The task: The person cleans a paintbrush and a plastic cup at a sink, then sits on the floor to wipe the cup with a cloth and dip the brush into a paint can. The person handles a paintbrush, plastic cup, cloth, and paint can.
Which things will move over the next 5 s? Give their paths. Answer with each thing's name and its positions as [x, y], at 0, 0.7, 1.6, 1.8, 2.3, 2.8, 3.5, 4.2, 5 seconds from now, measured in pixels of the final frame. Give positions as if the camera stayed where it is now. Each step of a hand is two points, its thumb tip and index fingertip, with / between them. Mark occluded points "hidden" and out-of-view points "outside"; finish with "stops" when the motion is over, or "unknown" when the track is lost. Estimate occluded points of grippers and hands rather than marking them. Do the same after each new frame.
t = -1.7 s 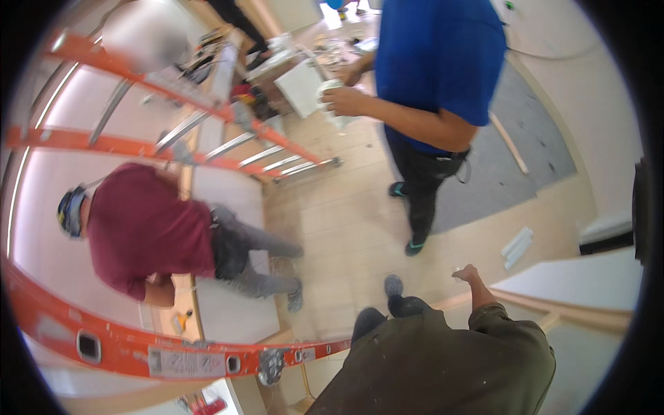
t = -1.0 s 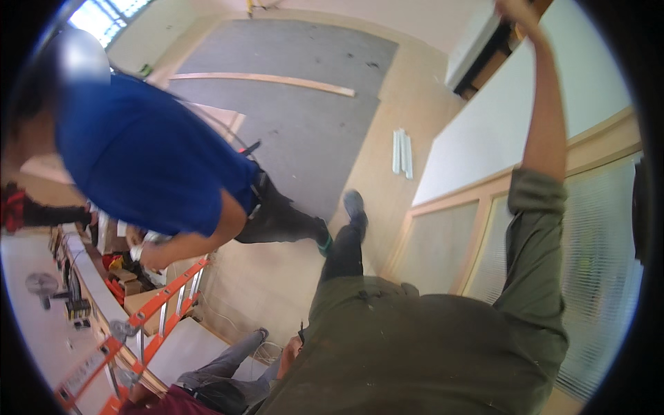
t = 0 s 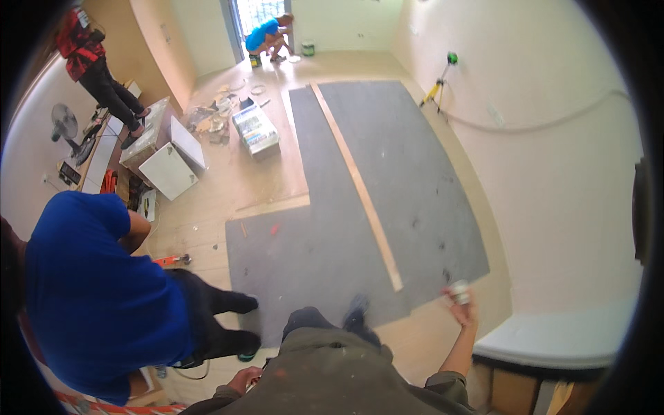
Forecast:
small translucent plastic cup: [460, 293] [413, 154] [287, 39] [270, 40] [284, 23] [274, 43] [273, 35] [293, 49] [265, 52]
thin black paintbrush: [225, 320] [283, 184] [281, 39] [264, 41] [280, 24] [270, 44] [273, 35] [294, 48] [272, 50]
left hand: [259, 369]/[264, 372] [293, 182]/[288, 184] [291, 38]/[284, 41] [275, 40]/[268, 42] [282, 24]/[279, 26] [276, 42]/[271, 44] [276, 34]/[272, 36] [294, 48]/[291, 50] [267, 48]/[269, 54]
right hand: [461, 295]/[455, 295] [411, 151]/[417, 153] [315, 44]/[315, 48] [328, 60]/[332, 64] [317, 36]/[322, 40] [305, 28]/[306, 29] [285, 33]/[283, 34] [312, 44]/[308, 46] [274, 37]/[274, 39]

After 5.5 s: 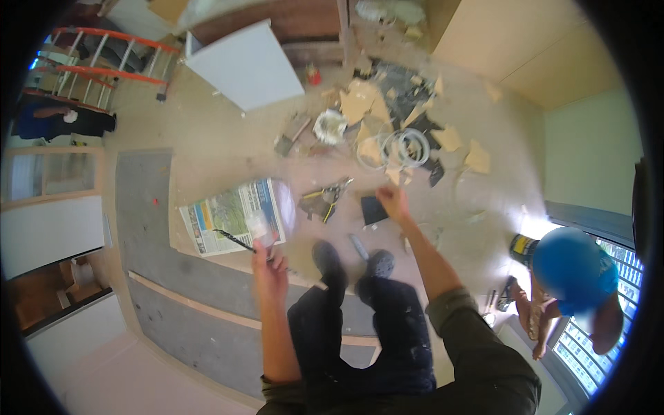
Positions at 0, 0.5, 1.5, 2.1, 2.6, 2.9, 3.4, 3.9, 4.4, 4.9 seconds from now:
small translucent plastic cup: [259, 228] [273, 210] [327, 159] [369, 169] [385, 183] [396, 190] [400, 191] [401, 197] [398, 205] [390, 203]
thin black paintbrush: [257, 252] [280, 221] [318, 177] [349, 167] [366, 178] [374, 186] [380, 185] [381, 187] [383, 193] [378, 198]
crumpled white cloth: [330, 127] [331, 128] [342, 170] [395, 194] [404, 202] [425, 200] [422, 209] [419, 210] [414, 211] [402, 214]
left hand: [254, 242]/[267, 232] [271, 220]/[273, 205] [316, 165]/[326, 163] [360, 166]/[364, 167] [378, 178]/[381, 175] [388, 187]/[389, 179] [394, 188]/[395, 181] [395, 191]/[397, 186] [393, 196]/[396, 199] [387, 195]/[392, 203]
right hand: [376, 193]/[377, 190] [335, 132]/[341, 128] [346, 172]/[350, 165] [390, 185]/[386, 173] [411, 199]/[410, 187] [419, 204]/[423, 191] [419, 208]/[424, 197] [417, 213]/[421, 200] [408, 217]/[408, 210] [403, 221]/[413, 215]

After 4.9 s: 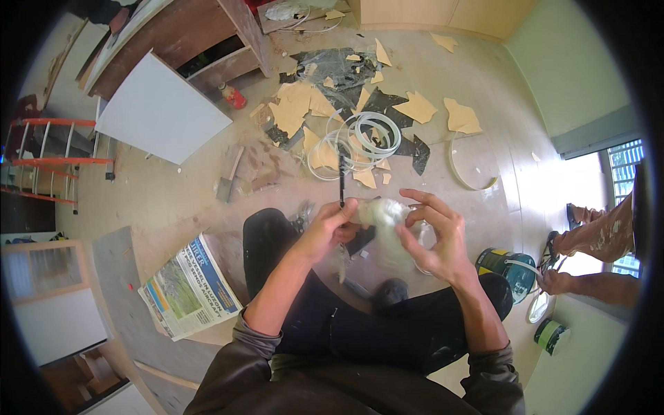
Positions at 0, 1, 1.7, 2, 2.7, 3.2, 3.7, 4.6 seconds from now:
small translucent plastic cup: [365, 214] [369, 225] [376, 242] [383, 245] [379, 244] [375, 277] [376, 244] [370, 256]
thin black paintbrush: [342, 213] [329, 223] [337, 238] [342, 242] [332, 240] [338, 297] [341, 249] [315, 284]
crumpled white cloth: [389, 226] [414, 235] [425, 267] [426, 253] [414, 260] [439, 298] [425, 269] [428, 285]
left hand: [354, 203]/[369, 214] [354, 221]/[362, 214] [363, 245]/[368, 230] [365, 238]/[378, 232] [358, 240]/[373, 232] [369, 286]/[369, 257] [365, 261]/[370, 226] [352, 263]/[356, 237]
right hand: [395, 237]/[409, 221] [413, 238]/[403, 216] [408, 263]/[403, 246] [427, 264]/[418, 237] [410, 280]/[395, 239] [422, 281]/[418, 261] [418, 262]/[409, 236] [404, 274]/[406, 240]

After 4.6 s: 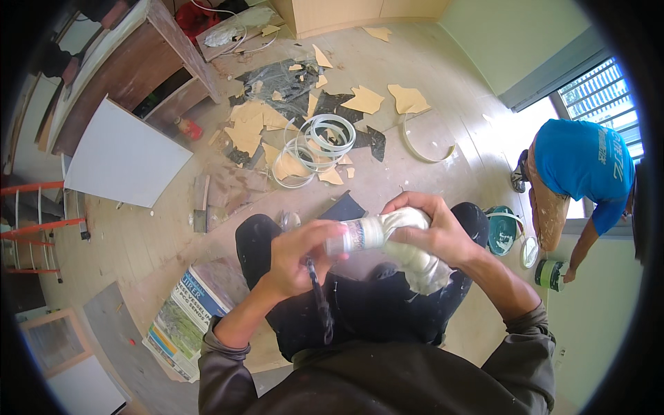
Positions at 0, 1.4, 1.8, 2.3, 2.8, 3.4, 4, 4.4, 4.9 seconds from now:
thin black paintbrush: [313, 275] [301, 250] [308, 252] [310, 228] [312, 238] [328, 254] [311, 235] [343, 279] [312, 250]
crumpled white cloth: [415, 247] [407, 243] [419, 248] [413, 245] [402, 253] [417, 245] [411, 243] [421, 230] [427, 243]
left hand: [341, 247]/[338, 222] [345, 254]/[337, 223] [356, 265]/[349, 228] [345, 237]/[348, 215] [345, 245]/[343, 226] [357, 265]/[349, 223] [351, 243]/[343, 211] [361, 262]/[356, 213] [355, 265]/[347, 230]
right hand: [390, 243]/[384, 213] [405, 269]/[402, 210] [415, 259]/[405, 226] [404, 251]/[397, 224] [401, 263]/[392, 238] [397, 256]/[395, 232] [392, 250]/[393, 224] [401, 246]/[397, 224] [407, 258]/[405, 237]

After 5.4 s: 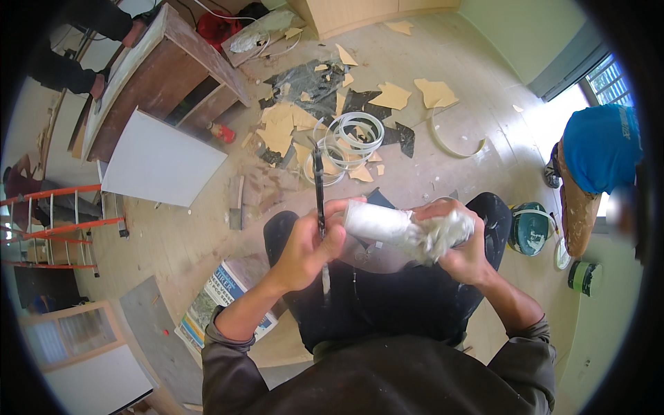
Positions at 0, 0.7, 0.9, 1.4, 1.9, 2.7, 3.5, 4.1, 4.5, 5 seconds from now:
small translucent plastic cup: [375, 222] [383, 228] [376, 219] [393, 240] [383, 219] [382, 225] [382, 236] [378, 237] [396, 247] [379, 211]
thin black paintbrush: [322, 223] [351, 227] [336, 213] [356, 246] [344, 212] [351, 217] [347, 228] [342, 229] [364, 242] [343, 211]
crumpled white cloth: [438, 234] [437, 226] [431, 242] [447, 227] [436, 240] [435, 243] [432, 244] [441, 237] [447, 257] [437, 200]
left hand: [358, 242]/[359, 202] [370, 246]/[373, 209] [360, 227]/[367, 205] [377, 261]/[384, 217] [366, 222]/[375, 205] [371, 232]/[375, 208] [373, 244]/[377, 219] [368, 245]/[373, 221] [390, 262]/[393, 227] [369, 214]/[376, 202]
right hand: [416, 246]/[417, 219] [419, 236]/[416, 217] [416, 245]/[416, 223] [429, 231]/[427, 215] [424, 241]/[424, 217] [421, 246]/[423, 217] [434, 255]/[418, 219] [432, 268]/[426, 194] [432, 261]/[433, 222] [443, 238]/[434, 185]

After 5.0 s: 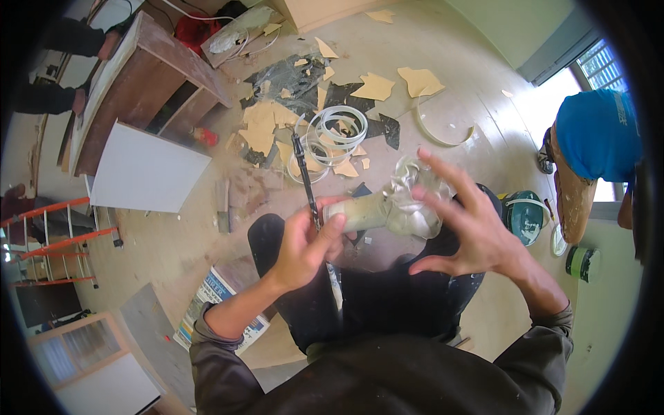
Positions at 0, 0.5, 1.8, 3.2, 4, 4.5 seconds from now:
small translucent plastic cup: [354, 215] [368, 234] [365, 232] [357, 236] [394, 275] [371, 265]
thin black paintbrush: [316, 218] [337, 234] [331, 228] [323, 238] [376, 305] [340, 253]
crumpled white cloth: [415, 202] [419, 231] [420, 225] [408, 234] [438, 262] [423, 270]
left hand: [343, 220]/[352, 204] [366, 249]/[367, 213] [358, 236]/[367, 215] [351, 242]/[358, 228] [379, 289]/[387, 259] [368, 276]/[374, 247]
right hand: [423, 242]/[410, 186] [423, 242]/[405, 211] [410, 256]/[405, 216] [406, 254]/[392, 208] [419, 239]/[415, 248] [420, 269]/[405, 239]

